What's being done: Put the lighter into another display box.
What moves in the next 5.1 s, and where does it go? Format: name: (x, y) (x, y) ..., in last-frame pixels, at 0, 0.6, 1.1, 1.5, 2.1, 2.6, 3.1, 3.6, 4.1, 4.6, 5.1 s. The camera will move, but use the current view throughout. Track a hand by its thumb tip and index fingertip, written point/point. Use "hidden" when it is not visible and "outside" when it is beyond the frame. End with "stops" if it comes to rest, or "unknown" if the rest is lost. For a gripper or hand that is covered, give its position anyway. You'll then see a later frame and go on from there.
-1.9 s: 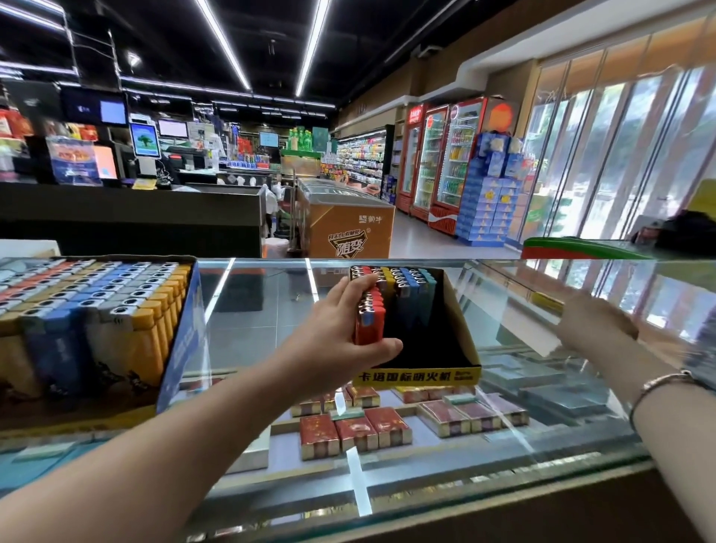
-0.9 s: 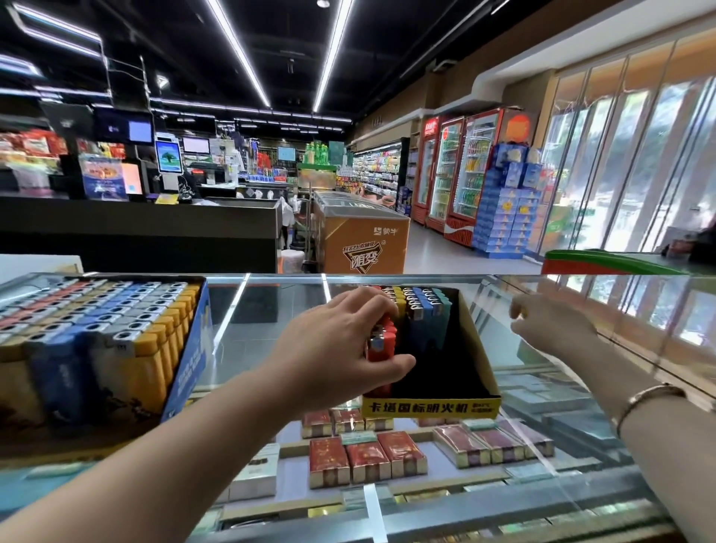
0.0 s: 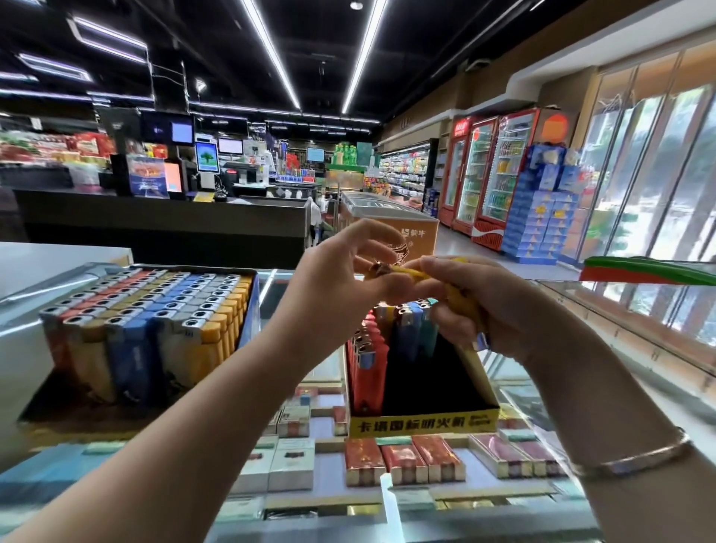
yellow lighter: (412, 279) (399, 321) (388, 317) (388, 330) (389, 332) (389, 334) hidden hidden hidden hidden hidden
yellow lighter: (462, 303) (461, 280) (452, 288) (451, 290) (463, 262) (410, 250) (398, 326) (386, 332) (394, 337) (379, 340) (384, 331)
partly filled black and yellow lighter display box: (415, 367) (415, 367) (415, 367) (415, 367) (415, 367) (415, 367) (415, 367) (415, 367) (415, 367) (415, 367) (409, 352)
left hand: (424, 283)/(413, 248) (422, 305)/(415, 279) (395, 298)/(403, 284) (402, 310)/(406, 313) (458, 319)/(451, 278) (397, 258)/(402, 229) (416, 302)/(431, 296) (394, 311)/(411, 305) (396, 306)/(424, 309) (396, 311)/(402, 323) (387, 307)/(373, 282)
right hand: (420, 263)/(401, 283) (432, 271)/(426, 278) (423, 281)/(418, 289) (423, 282)/(420, 288) (490, 200)/(459, 234) (426, 256)/(428, 242) (421, 289)/(412, 289) (421, 287)/(411, 293) (420, 286)/(410, 292) (419, 286)/(409, 293) (430, 282)/(418, 292)

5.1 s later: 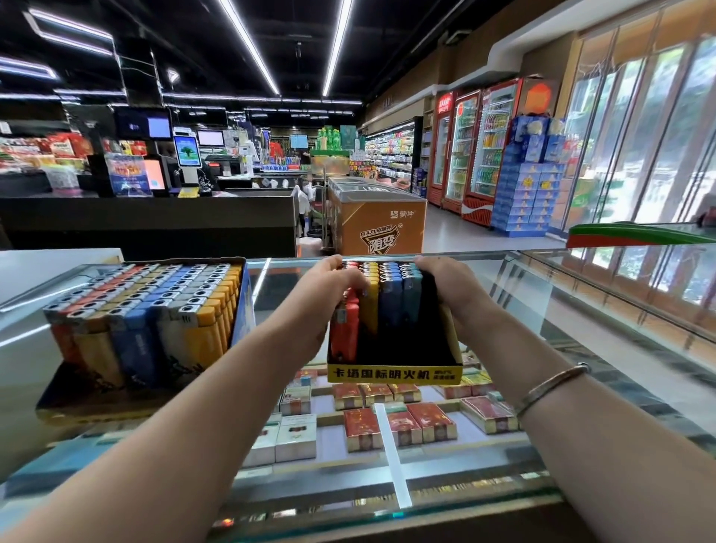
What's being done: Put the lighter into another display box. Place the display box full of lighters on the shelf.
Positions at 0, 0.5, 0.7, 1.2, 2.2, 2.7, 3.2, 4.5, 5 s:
partly filled black and yellow lighter display box: (392, 321) (386, 311) (381, 299) (442, 292) (502, 296) (679, 242) outside hidden hidden
left hand: (371, 283)/(358, 262) (347, 261)/(368, 273) (352, 269)/(344, 253) (406, 276)/(417, 273) (434, 288)/(459, 280) (622, 201)/(637, 239) outside unknown
right hand: (411, 258)/(401, 268) (411, 259)/(400, 273) (405, 259)/(397, 274) (471, 310)/(458, 286) (543, 326)/(518, 287) outside unknown

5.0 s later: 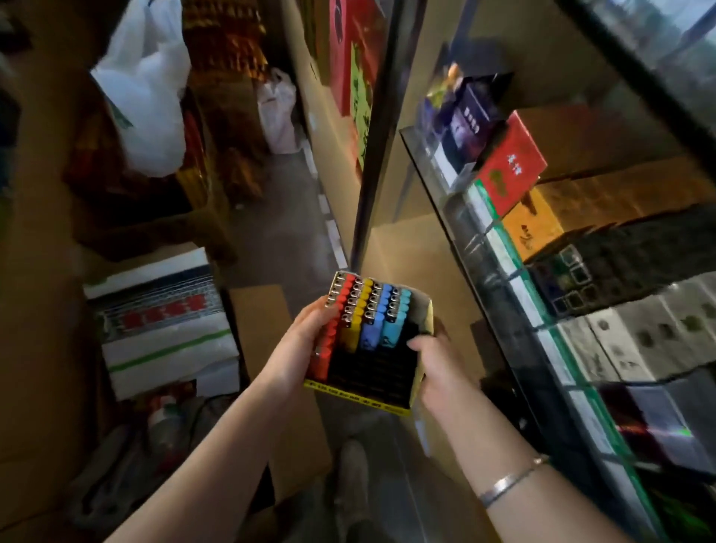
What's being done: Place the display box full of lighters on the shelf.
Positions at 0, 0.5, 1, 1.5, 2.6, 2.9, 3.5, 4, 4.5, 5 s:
partly filled black and yellow lighter display box: (370, 343) (425, 320) (418, 272) (418, 236) stops
teal lighter: (393, 331) (393, 331) (393, 331) (393, 331) (444, 251) (436, 250) (429, 247) (420, 248) hidden hidden
left hand: (339, 305)/(344, 299) (392, 289)/(393, 290) (371, 263)/(391, 271) (379, 235)/(392, 241) (384, 291)/(405, 264) (384, 291)/(405, 264) (383, 293)/(404, 263) (329, 310)/(343, 285) (199, 524)/(215, 483) outside
right hand: (405, 346)/(404, 313) (443, 321)/(451, 316) (437, 290)/(430, 287) (444, 249)/(436, 249) (437, 245)/(441, 234) (434, 244)/(437, 240) (431, 252)/(434, 236) (402, 299)/(393, 285) (316, 470)/(296, 467) outside

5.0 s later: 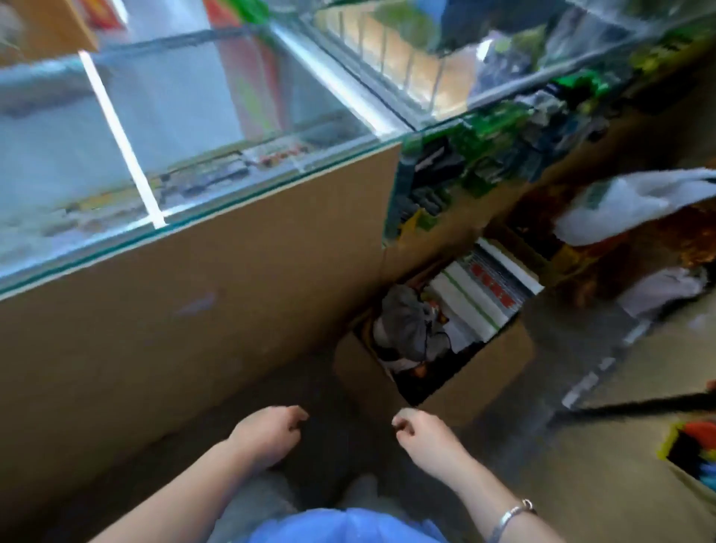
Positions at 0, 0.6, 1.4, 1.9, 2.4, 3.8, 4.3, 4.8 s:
left hand: (298, 425)/(311, 408) outside outside unknown
right hand: (399, 431)/(388, 427) (137, 484)/(141, 485) outside unknown

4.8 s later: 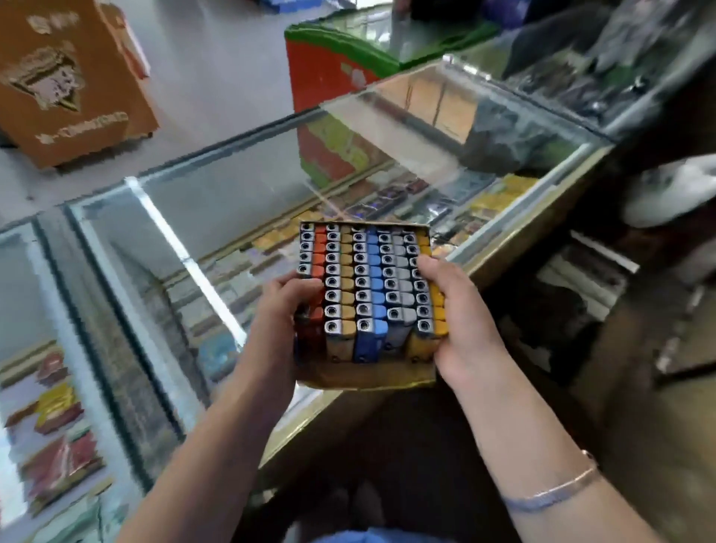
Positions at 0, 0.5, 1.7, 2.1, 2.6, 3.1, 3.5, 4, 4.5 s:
blue display box full of lighters: (368, 302) (616, 375) outside outside outside outside outside outside outside
left hand: (318, 289)/(326, 274) (602, 326)/(591, 319) outside outside outside outside outside outside outside
right hand: (411, 261)/(404, 260) (703, 376)/(689, 373) outside outside outside outside outside outside outside

